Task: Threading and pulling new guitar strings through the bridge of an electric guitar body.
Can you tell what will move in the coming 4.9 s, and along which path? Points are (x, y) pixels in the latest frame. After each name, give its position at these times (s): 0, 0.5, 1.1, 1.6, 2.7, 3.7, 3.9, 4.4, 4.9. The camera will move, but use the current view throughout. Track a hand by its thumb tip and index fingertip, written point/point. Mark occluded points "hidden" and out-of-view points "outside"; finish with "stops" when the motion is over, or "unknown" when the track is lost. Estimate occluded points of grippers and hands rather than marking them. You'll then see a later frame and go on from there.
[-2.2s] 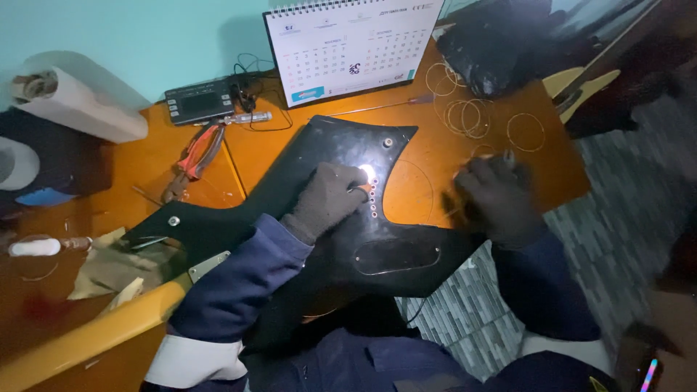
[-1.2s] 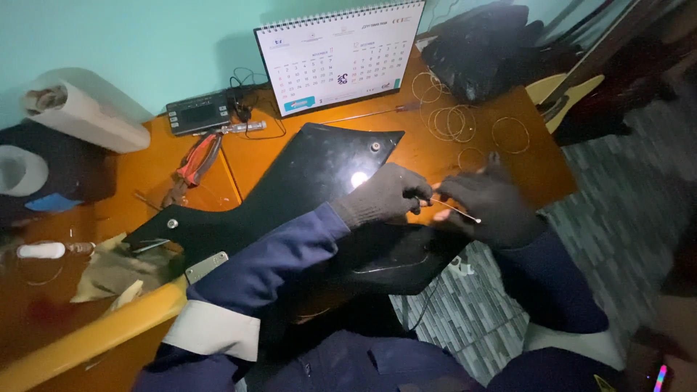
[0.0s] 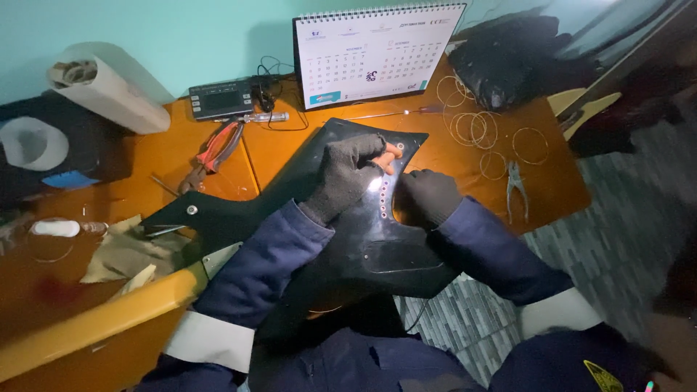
long thin guitar string: (390, 166) (389, 166) (419, 202) (445, 198) (394, 190) (412, 193) (423, 195) (440, 198) (440, 198)
left hand: (394, 149)/(400, 144) (392, 144)/(399, 139) (396, 167)/(401, 163) (382, 184)/(386, 183) (382, 191)/(380, 189) (376, 182)/(374, 178) (380, 178)/(371, 179) (378, 183)/(374, 181) (374, 181)/(375, 177)
right hand: (400, 202)/(403, 188) (398, 203)/(396, 181) (473, 213)/(461, 201) (493, 218)/(489, 208) (406, 223)/(410, 197) (429, 215)/(435, 211) (437, 223)/(449, 219) (484, 174)/(488, 167) (505, 161)/(506, 151)

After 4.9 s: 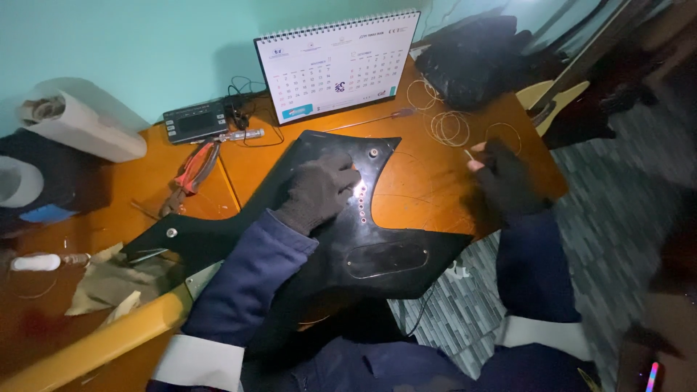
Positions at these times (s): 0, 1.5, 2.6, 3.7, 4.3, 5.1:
coiled guitar string: (472, 157) (353, 155) (334, 153) (337, 140) (347, 153) (347, 148)
left hand: (351, 188)/(351, 184) (335, 140)/(344, 145) (320, 131)/(325, 143) (324, 134)/(325, 137) (323, 134)/(340, 140) (335, 143)/(341, 159)
right hand: (475, 158)/(476, 148) (368, 127)/(358, 144) (332, 160)/(336, 123) (360, 136)/(360, 126) (375, 128)/(365, 138) (355, 146)/(357, 139)

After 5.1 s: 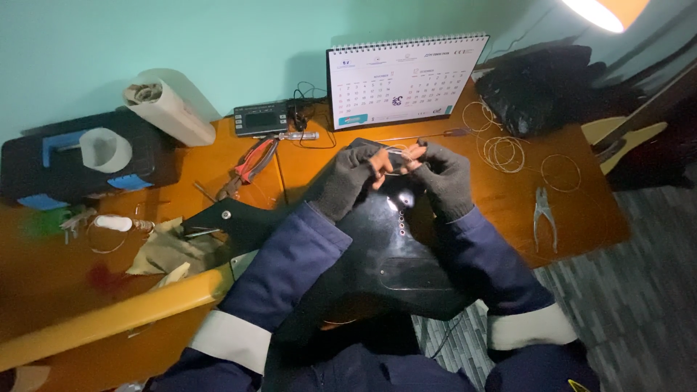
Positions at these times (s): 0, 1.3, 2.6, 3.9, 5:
coiled guitar string: (396, 160) (380, 163) (402, 157) (391, 165) (404, 154)
left hand: (386, 154)/(390, 170) (384, 151)/(379, 171) (401, 166)/(397, 161) (375, 153)/(373, 126) (392, 163)/(397, 158)
right hand: (405, 159)/(408, 153) (398, 168)/(401, 145) (408, 158)/(408, 162) (398, 158)/(394, 149) (404, 164)/(399, 173)

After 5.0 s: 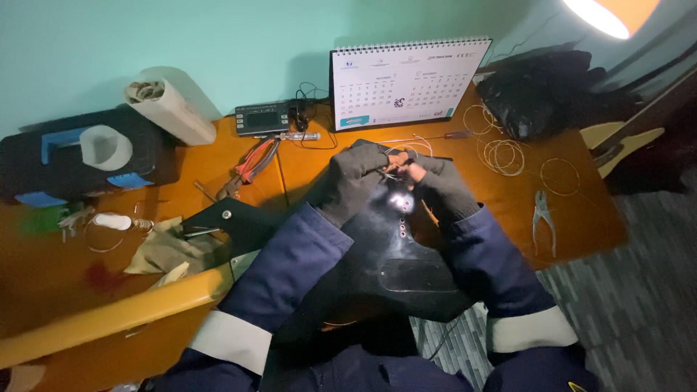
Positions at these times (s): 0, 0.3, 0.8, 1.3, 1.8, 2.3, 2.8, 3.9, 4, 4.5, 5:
coiled guitar string: (407, 156) (408, 166) (408, 168) (413, 175) (410, 181) (400, 160) (398, 151) (401, 150) (398, 151) (405, 163) (397, 175)
left hand: (396, 164)/(402, 159) (397, 168)/(403, 152) (401, 167)/(402, 155) (409, 185)/(409, 173) (407, 188)/(411, 178) (396, 169)/(399, 159) (390, 150)/(388, 144) (385, 153)/(385, 132) (379, 149)/(383, 138) (395, 166)/(395, 160) (394, 160)/(396, 151)
right hand: (408, 166)/(402, 175) (414, 159)/(426, 165) (418, 159)/(404, 150) (429, 150)/(416, 157) (414, 165)/(408, 161) (403, 166)/(402, 154) (409, 169)/(407, 161) (430, 145)/(421, 145) (434, 142)/(425, 142) (427, 148)/(422, 148) (404, 165)/(405, 160)

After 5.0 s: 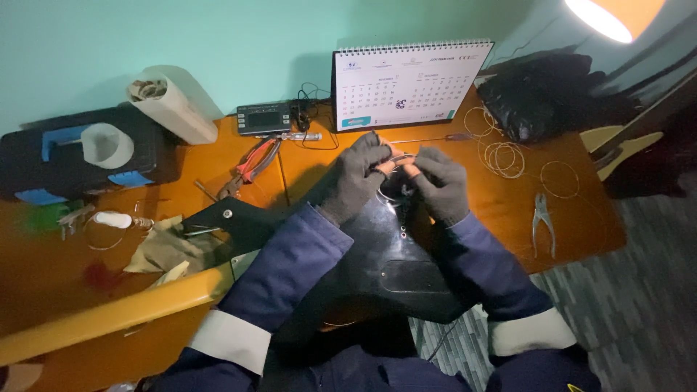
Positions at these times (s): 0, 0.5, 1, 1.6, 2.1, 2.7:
coiled guitar string: (396, 176) (399, 179) (392, 148) (385, 201) (392, 196) (387, 195)
left hand: (393, 161)/(396, 153) (399, 175)/(398, 157) (356, 137)/(364, 134) (381, 153)/(385, 145) (394, 163)/(394, 153) (392, 162)/(391, 158)
right hand: (403, 166)/(404, 162) (415, 158)/(414, 154) (437, 196)/(422, 208) (402, 177)/(413, 138) (412, 157)/(410, 153) (410, 161)/(410, 149)

